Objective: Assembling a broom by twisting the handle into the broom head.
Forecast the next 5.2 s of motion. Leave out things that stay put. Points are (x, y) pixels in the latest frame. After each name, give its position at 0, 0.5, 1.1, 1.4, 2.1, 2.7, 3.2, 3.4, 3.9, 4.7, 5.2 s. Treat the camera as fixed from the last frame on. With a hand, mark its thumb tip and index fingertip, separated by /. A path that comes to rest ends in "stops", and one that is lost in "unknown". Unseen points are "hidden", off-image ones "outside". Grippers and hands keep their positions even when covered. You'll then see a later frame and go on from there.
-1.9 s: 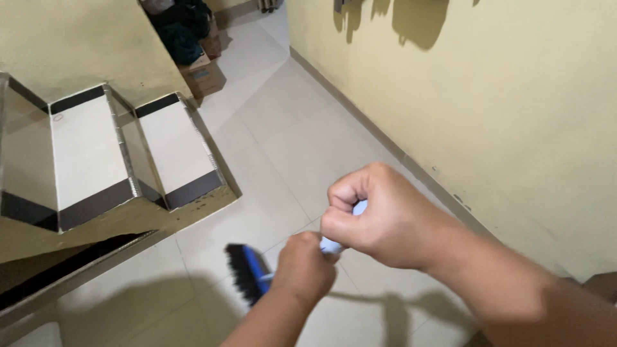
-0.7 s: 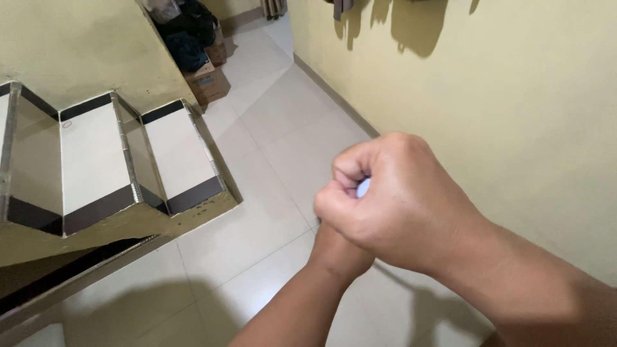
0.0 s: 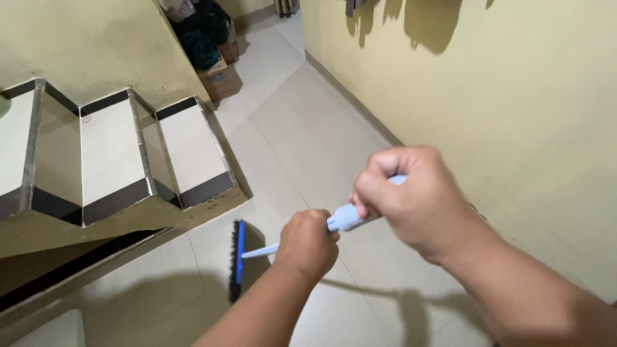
blue broom with black bristles: (334, 224) (350, 191) (290, 226) (272, 194) (266, 151) (399, 72) (406, 104) (432, 108) (519, 28) (491, 59) (398, 78)
left hand: (334, 235)/(332, 232) (413, 202)/(408, 186) (297, 239)/(295, 236) (313, 210)/(319, 201) (281, 173)/(280, 171) (433, 100)/(429, 90) (395, 129)/(395, 130) (425, 136)/(426, 135) (518, 58)/(519, 54) (538, 91)/(530, 74) (390, 105)/(386, 107)
right hand: (361, 180)/(370, 207) (316, 201)/(351, 225) (303, 193)/(315, 215) (254, 175)/(284, 187) (258, 105)/(266, 127) (378, 50)/(397, 67) (434, 56)/(440, 74) (442, 53)/(457, 68) (498, 11)/(510, 30) (486, 51)/(511, 64) (436, 13)/(439, 28)

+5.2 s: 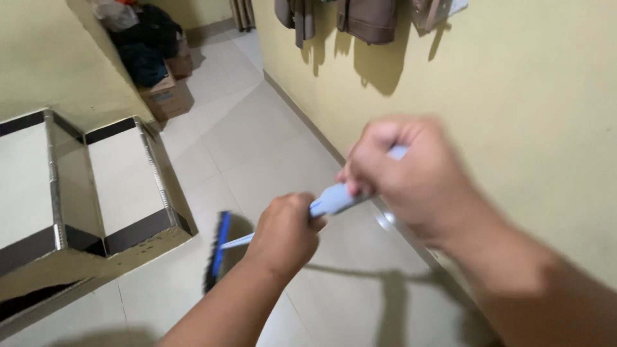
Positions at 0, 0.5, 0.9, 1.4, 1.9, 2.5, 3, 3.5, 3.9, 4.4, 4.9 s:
blue broom with black bristles: (319, 207) (291, 200) (242, 166) (234, 211) (231, 168) (309, 133) (348, 89) (368, 92) (380, 81) (355, 110) (381, 80)
left hand: (318, 219)/(314, 220) (333, 224)/(338, 219) (276, 185)/(283, 169) (280, 214)/(283, 217) (260, 176)/(278, 169) (350, 141)/(353, 138) (345, 106)/(350, 106) (399, 110)/(399, 105) (380, 103)/(384, 102) (384, 124)/(385, 121) (376, 99)/(383, 95)
right hand: (355, 151)/(360, 176) (265, 189)/(293, 197) (208, 88)/(214, 125) (216, 186)/(242, 200) (195, 114)/(201, 142) (297, 118)/(326, 119) (356, 35)/(362, 55) (362, 80)/(385, 84) (392, 16)/(400, 39) (359, 89)/(387, 84) (395, 20)/(404, 41)

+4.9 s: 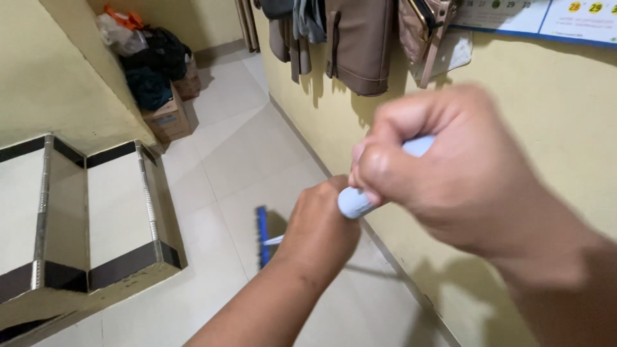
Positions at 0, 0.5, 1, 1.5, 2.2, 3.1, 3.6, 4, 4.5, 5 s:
blue broom with black bristles: (351, 203) (324, 225) (350, 200) (304, 229) (300, 229) (309, 239) (304, 224) (196, 212) (175, 202) (144, 180)
left hand: (352, 203)/(363, 195) (358, 232)/(353, 225) (351, 196)/(363, 190) (351, 213)/(353, 211) (300, 229)/(309, 223) (308, 237)/(319, 225) (339, 226)/(342, 225) (216, 215)/(229, 207) (229, 213)/(236, 203) (183, 189)/(196, 178)
right hand: (361, 153)/(375, 188) (328, 224)/(361, 228) (358, 152)/(368, 187) (300, 220)/(338, 223) (304, 216)/(329, 231) (315, 213)/(334, 239) (267, 235)/(293, 246) (166, 180)/(179, 206) (139, 200)/(164, 202) (79, 145)/(81, 166)

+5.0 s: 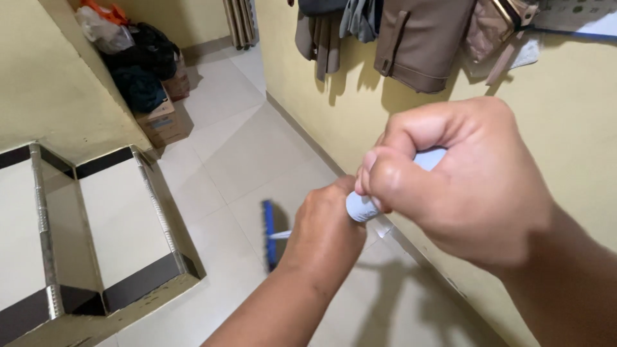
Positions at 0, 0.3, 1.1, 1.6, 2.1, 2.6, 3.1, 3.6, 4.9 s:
blue broom with black bristles: (359, 207) (323, 248) (340, 237) (457, 247) (587, 283) outside outside outside outside
left hand: (354, 211)/(364, 198) (323, 245)/(328, 242) (326, 233)/(334, 229) (474, 257)/(471, 245) (523, 272)/(529, 263) (607, 301)/(604, 292) (524, 338)/(523, 323) outside outside
right hand: (370, 173)/(374, 200) (333, 231)/(359, 248) (368, 214)/(380, 241) (493, 265)/(534, 269) outside outside outside outside unknown

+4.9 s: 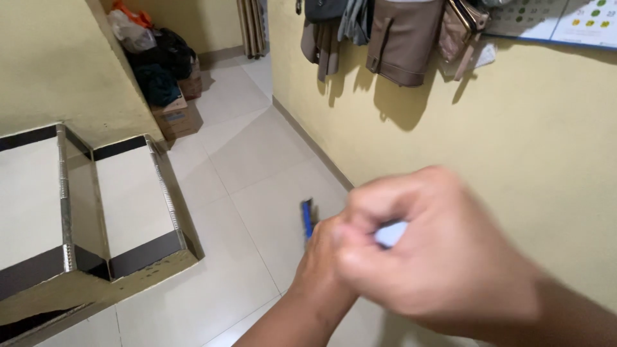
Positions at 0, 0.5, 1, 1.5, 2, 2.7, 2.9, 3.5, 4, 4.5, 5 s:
blue broom with black bristles: (352, 234) (310, 270) (366, 230) (372, 274) (480, 237) (497, 263) (570, 254) (513, 277) (614, 252) (381, 289) (337, 279)
left hand: (383, 244)/(377, 238) (343, 268)/(341, 271) (395, 249)/(391, 248) (367, 266)/(374, 264) (482, 254)/(472, 248) (513, 280)/(512, 280) (565, 254)/(565, 242) (493, 270)/(495, 260) (571, 239)/(572, 236) (366, 278)/(370, 276) (377, 279)/(380, 263)
right hand: (341, 244)/(365, 271) (322, 258)/(359, 270) (353, 231)/(367, 257) (394, 255)/(428, 272) (530, 252)/(549, 271) (554, 269)/(601, 277) outside (574, 263)/(611, 275) outside (409, 270)/(443, 285) (317, 296)/(343, 308)

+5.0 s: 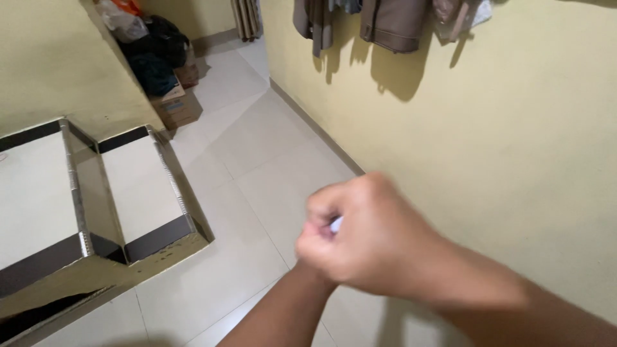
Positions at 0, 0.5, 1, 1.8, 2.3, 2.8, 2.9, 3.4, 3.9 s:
blue broom with black bristles: (335, 226) (276, 284) (310, 271) (392, 201) (491, 164) (459, 147) (482, 157) (407, 154) hidden
left hand: (374, 230)/(377, 216) (279, 279)/(287, 275) (363, 251)/(363, 249) (411, 222)/(418, 227) (463, 173)/(466, 171) (491, 171)/(486, 171) (504, 159)/(499, 157) (395, 161)/(401, 161) (342, 119)/(347, 116)
right hand: (314, 231)/(338, 241) (283, 267)/(302, 292) (282, 284)/(310, 295) (422, 197)/(441, 205) (539, 126)/(556, 145) (495, 145)/(524, 147) (505, 148)/(530, 150) (428, 125)/(450, 139) (304, 98)/(324, 96)

